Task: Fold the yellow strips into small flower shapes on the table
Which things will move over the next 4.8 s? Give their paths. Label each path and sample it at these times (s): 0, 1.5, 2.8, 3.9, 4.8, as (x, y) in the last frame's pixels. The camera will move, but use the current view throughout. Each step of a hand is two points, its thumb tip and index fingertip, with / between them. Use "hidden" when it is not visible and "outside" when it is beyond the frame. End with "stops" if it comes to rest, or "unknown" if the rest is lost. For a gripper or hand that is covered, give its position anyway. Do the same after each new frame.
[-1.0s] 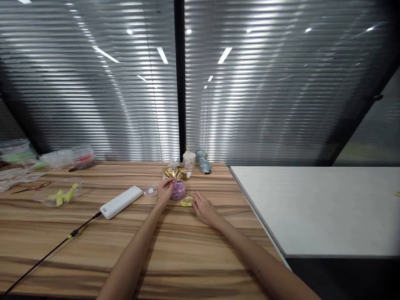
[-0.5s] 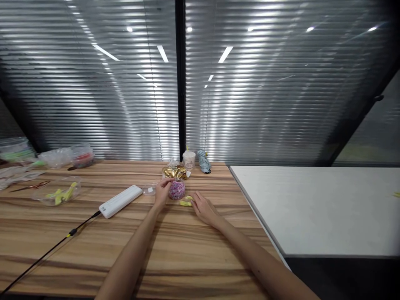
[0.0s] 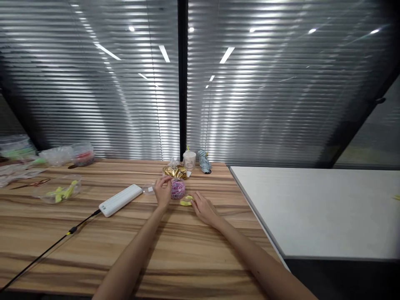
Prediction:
yellow strip: (188, 198) (196, 191) (194, 192) (194, 195) (193, 195)
left hand: (170, 180)/(172, 179) (196, 193)/(197, 192) (196, 193)/(194, 189) (195, 190)/(195, 191) (195, 190)/(194, 194)
right hand: (193, 201)/(188, 198) (197, 193)/(193, 190) (196, 194)/(190, 192) (196, 198)/(191, 194) (195, 197)/(190, 198)

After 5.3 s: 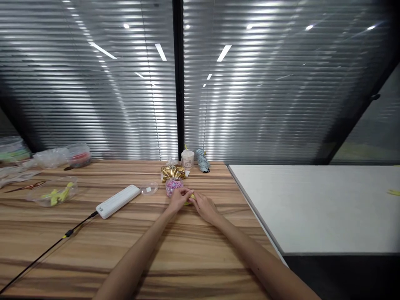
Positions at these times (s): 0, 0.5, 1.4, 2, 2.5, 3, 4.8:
yellow strip: (193, 197) (192, 196) (197, 190) stops
left hand: (194, 191)/(194, 194) (194, 191)/(192, 193) (194, 193)/(192, 189) (196, 194)/(194, 193) (196, 195)/(194, 193) (193, 194)/(194, 192) (192, 188)/(192, 184)
right hand: (192, 198)/(190, 195) (192, 199)/(192, 196) (198, 192)/(197, 195) (196, 193)/(195, 196) stops

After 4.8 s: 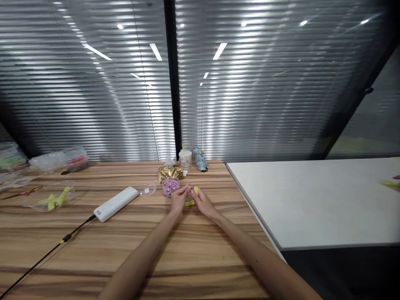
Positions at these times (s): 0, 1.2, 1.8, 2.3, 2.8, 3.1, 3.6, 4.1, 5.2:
yellow strip: (196, 190) (193, 197) (192, 194) (190, 193) (189, 193) (191, 190) (198, 185) (190, 197) (193, 192)
left hand: (191, 188)/(190, 184) (194, 194)/(194, 191) (191, 191)/(190, 190) (193, 194)/(192, 194) (192, 196)/(191, 198) (193, 194)/(193, 199) (192, 190)/(192, 195) (186, 193)/(186, 196) (191, 190)/(195, 193)

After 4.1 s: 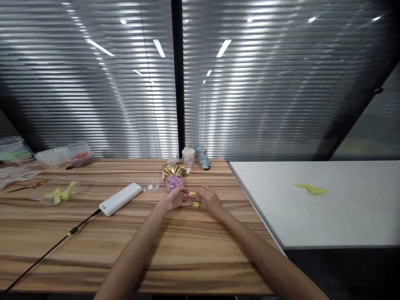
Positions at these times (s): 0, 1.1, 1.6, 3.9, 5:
yellow strip: (193, 194) (196, 190) (203, 182) hidden hidden
left hand: (189, 190)/(189, 193) (194, 187)/(198, 190) (193, 184)/(196, 187) unknown
right hand: (197, 196)/(191, 194) (201, 192)/(197, 192) (204, 187)/(201, 187) (199, 192)/(196, 188) (267, 182)/(268, 177)

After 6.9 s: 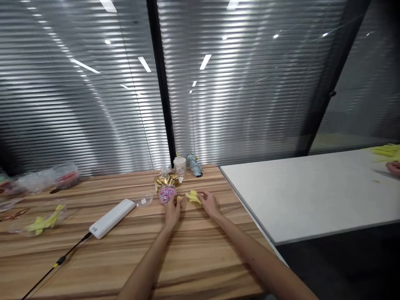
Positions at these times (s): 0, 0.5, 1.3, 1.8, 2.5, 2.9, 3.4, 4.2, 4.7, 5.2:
yellow strip: (179, 198) (182, 199) (186, 203) (184, 200) (187, 202) hidden hidden hidden hidden hidden
bunch of yellow strips: (193, 197) (194, 207) stops
yellow strip: hidden (197, 192) (194, 195) (194, 196) (193, 192) (190, 198) (190, 200) (189, 203) (188, 200) (190, 198)
left hand: (182, 197)/(182, 195) (184, 202)/(183, 194) (188, 206)/(192, 201) (185, 198)/(187, 199) stops
right hand: (198, 195)/(196, 193) (200, 194)/(200, 192) (199, 195)/(198, 193) (197, 195)/(199, 194) (198, 195)/(196, 190) (195, 199)/(192, 195) (195, 200)/(190, 197) (195, 202)/(189, 201) (195, 198)/(193, 197) (194, 199)/(193, 194)

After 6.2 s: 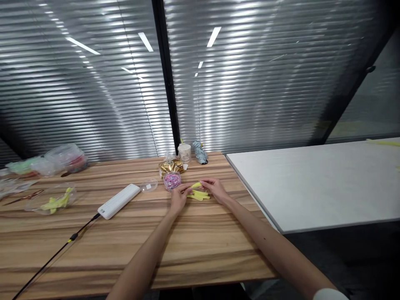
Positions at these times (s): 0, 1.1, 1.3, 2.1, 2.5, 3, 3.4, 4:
left hand: (192, 188)/(194, 185) (194, 189)/(196, 187) (194, 189)/(196, 187) (193, 188)/(193, 184) (193, 188)/(191, 185) (191, 186)/(192, 184) (192, 186)/(192, 184) (176, 181)/(178, 177)
right hand: (201, 183)/(199, 181) (203, 182)/(202, 180) (202, 182)/(202, 181) (195, 191)/(189, 184) (195, 192)/(190, 185) (197, 190)/(192, 187) stops

